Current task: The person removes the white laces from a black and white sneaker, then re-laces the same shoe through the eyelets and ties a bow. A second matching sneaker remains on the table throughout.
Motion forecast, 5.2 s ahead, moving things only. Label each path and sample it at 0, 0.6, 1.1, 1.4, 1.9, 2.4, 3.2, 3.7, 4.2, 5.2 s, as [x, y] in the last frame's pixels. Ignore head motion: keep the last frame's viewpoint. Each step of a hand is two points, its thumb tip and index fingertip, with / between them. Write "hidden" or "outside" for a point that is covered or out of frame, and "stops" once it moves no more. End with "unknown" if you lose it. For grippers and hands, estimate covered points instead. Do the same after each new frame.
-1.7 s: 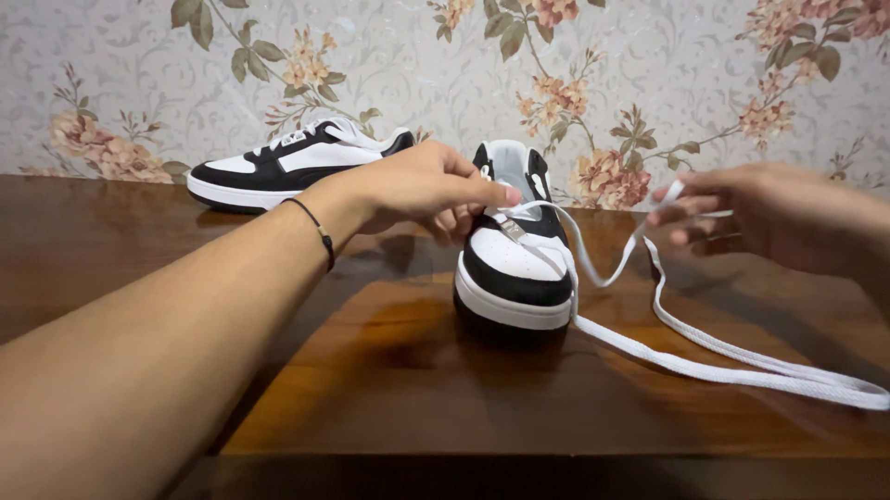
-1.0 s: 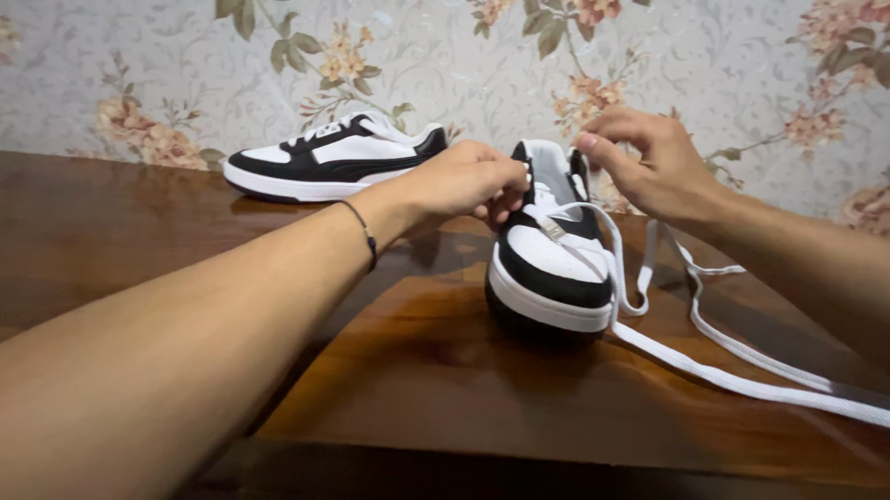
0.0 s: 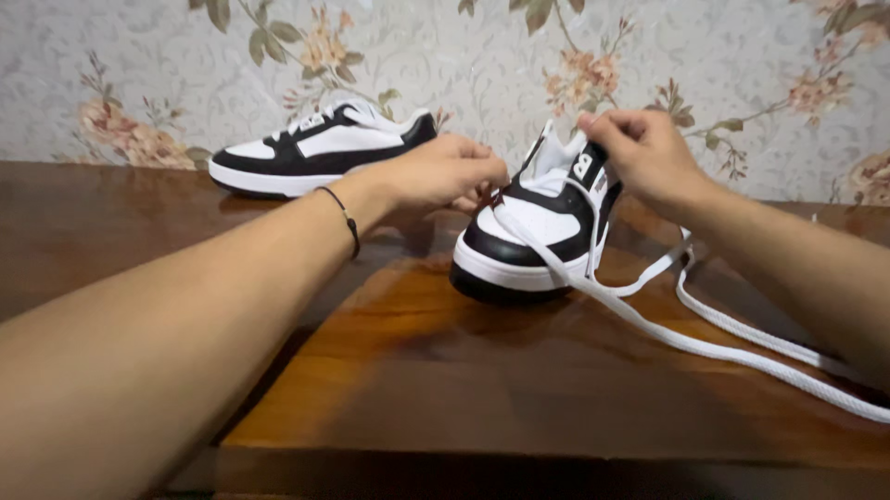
white shoelace: [626, 311] [620, 313] [622, 311] [619, 308] [613, 307] [608, 297] [626, 319] [621, 315] [617, 316] [610, 310]
left hand: [504, 182]/[504, 194] [514, 181]/[496, 199] [505, 177]/[495, 192] [517, 181]/[498, 202] [514, 178]/[495, 202] [526, 179]/[512, 193] [497, 172]/[494, 189] stops
right hand: [583, 130]/[582, 159] [588, 142]/[582, 161] [587, 148]/[582, 161] [573, 160]/[572, 165] [551, 205]/[551, 198] [562, 182]/[577, 196] [608, 151]/[592, 153] [596, 230]/[606, 249] [598, 222]/[604, 233] [585, 210]/[587, 238]

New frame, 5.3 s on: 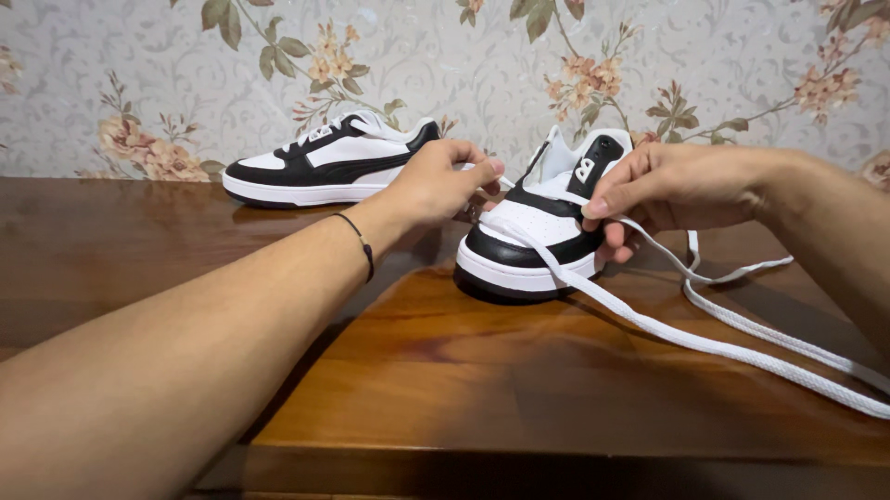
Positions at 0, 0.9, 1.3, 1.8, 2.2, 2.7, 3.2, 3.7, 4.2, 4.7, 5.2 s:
left hand: [500, 166]/[496, 179] [509, 174]/[503, 192] [497, 164]/[487, 184] [503, 181]/[497, 187] [489, 169]/[483, 174] [495, 173]/[491, 170] [512, 182]/[499, 194] [498, 177]/[493, 186] [509, 182]/[497, 196] [505, 179]/[503, 183] [493, 167]/[487, 169]
right hand: [591, 207]/[594, 232] [588, 201]/[595, 229] [586, 203]/[593, 230] [603, 133]/[591, 130] [595, 147]/[586, 141] [596, 147]/[589, 145] stops

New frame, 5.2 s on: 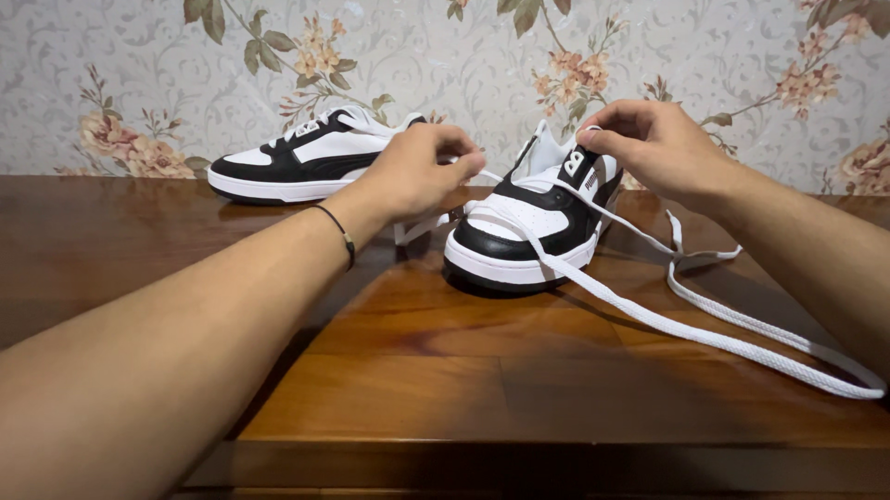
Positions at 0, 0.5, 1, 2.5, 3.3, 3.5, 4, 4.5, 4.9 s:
white shoelace: [604, 293] [605, 294] [606, 295] [601, 298] [592, 298] [590, 297] [590, 293] [586, 292] [579, 284]
left hand: [483, 161]/[477, 163] [484, 158]/[471, 171] [504, 176]/[492, 192] [494, 175]/[487, 182] [479, 171]/[474, 178] [463, 160]/[457, 169] [470, 163]/[463, 170] [488, 171]/[479, 172] [493, 177]/[490, 177]

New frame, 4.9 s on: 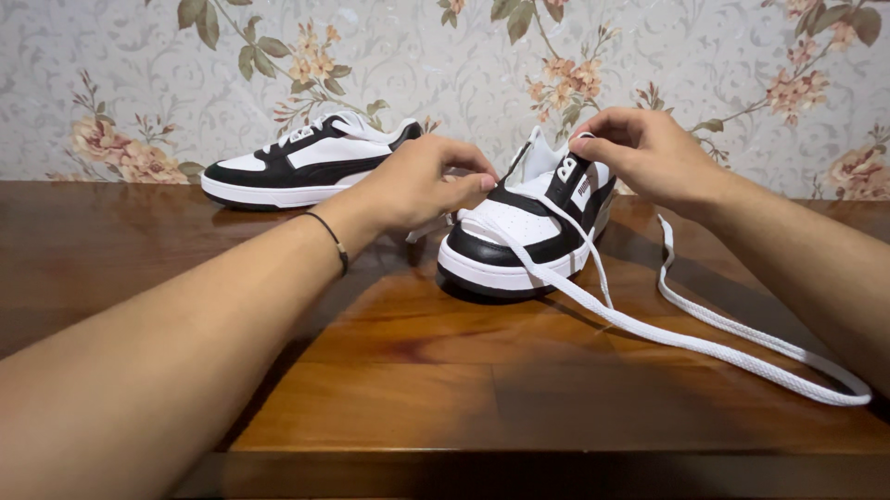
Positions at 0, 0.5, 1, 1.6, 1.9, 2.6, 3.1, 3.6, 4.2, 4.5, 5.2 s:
black and white sneaker: [526, 219] [529, 220] [535, 217] [584, 196] [639, 154] [647, 166] [671, 167] stops
white shoelace: [570, 289] [564, 289] [550, 278] [546, 295] [546, 295] [561, 361] [516, 291] [521, 284] [525, 297] [523, 288] [528, 301]
left hand: [484, 182]/[482, 182] [470, 170]/[469, 167] [376, 143]/[369, 147] [532, 168]/[499, 186] [555, 219]/[541, 221] [611, 378]/[615, 362] [423, 223]/[423, 224] [415, 197]/[440, 180] [472, 96]/[465, 103] [519, 148]/[520, 151] [510, 151]/[510, 157]
right hand: [578, 148]/[572, 147] [577, 148]/[572, 147] [579, 130]/[574, 148] [629, 121]/[631, 127] [693, 91]/[706, 95] [693, 109]/[707, 113] [669, 199]/[695, 211] [632, 234]/[621, 227] [564, 131]/[555, 123] [548, 141]/[547, 126] [553, 145]/[544, 143]

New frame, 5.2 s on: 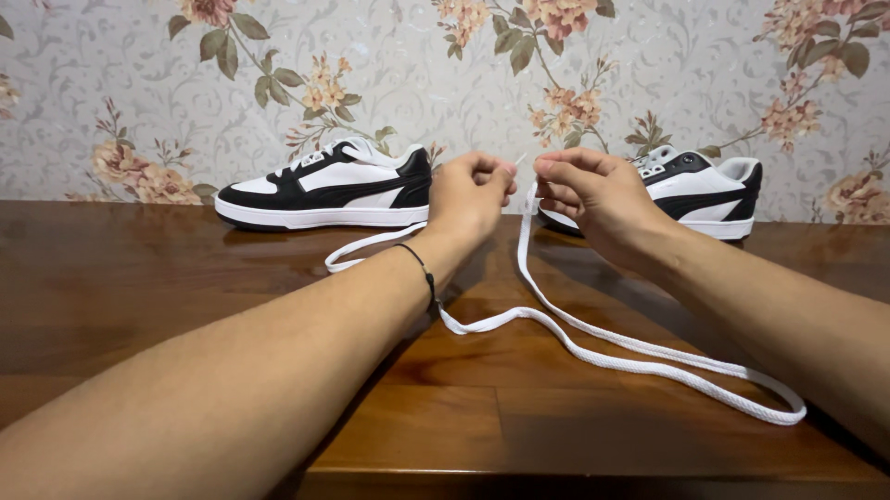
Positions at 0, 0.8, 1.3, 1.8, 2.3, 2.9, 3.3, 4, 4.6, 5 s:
white shoelace: [526, 312] [523, 315] [524, 333] [519, 340] [522, 322] [528, 322] [529, 320] stops
left hand: [510, 169]/[509, 175] [522, 179]/[528, 182] [531, 198]/[534, 193] [529, 205]/[531, 202] [531, 195]/[537, 189] [534, 195]/[535, 188] [534, 200]/[534, 191] stops
right hand: [550, 164]/[542, 163] [553, 167]/[544, 164] [547, 180]/[534, 185] [550, 193]/[546, 191] [557, 178]/[549, 176] [558, 181]/[546, 186] stops

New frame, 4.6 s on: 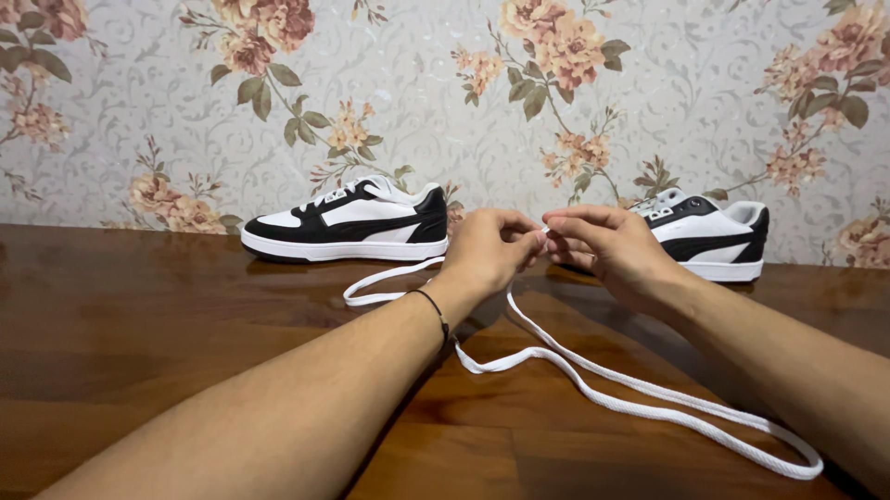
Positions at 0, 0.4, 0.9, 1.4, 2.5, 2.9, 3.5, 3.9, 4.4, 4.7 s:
white shoelace: [540, 353] [540, 350] [540, 350] [536, 345] [503, 218] [627, 245] [659, 311] [585, 307] [565, 309] [560, 306]
left hand: [540, 234]/[540, 237] [539, 234]/[538, 235] [543, 236]/[540, 238] [539, 228]/[542, 233] [481, 211]/[486, 226] [473, 238]/[469, 255] [497, 266]/[497, 266] [521, 273]/[515, 272] [520, 236]/[520, 236] [518, 232]/[519, 226]
right hand: [564, 221]/[549, 219] [564, 220]/[551, 222] [563, 221]/[550, 224] [557, 220]/[543, 228] [831, 187]/[812, 181] outside [833, 120]/[801, 123] [544, 207]/[537, 219] [543, 228]/[543, 241] [526, 256]/[542, 243]

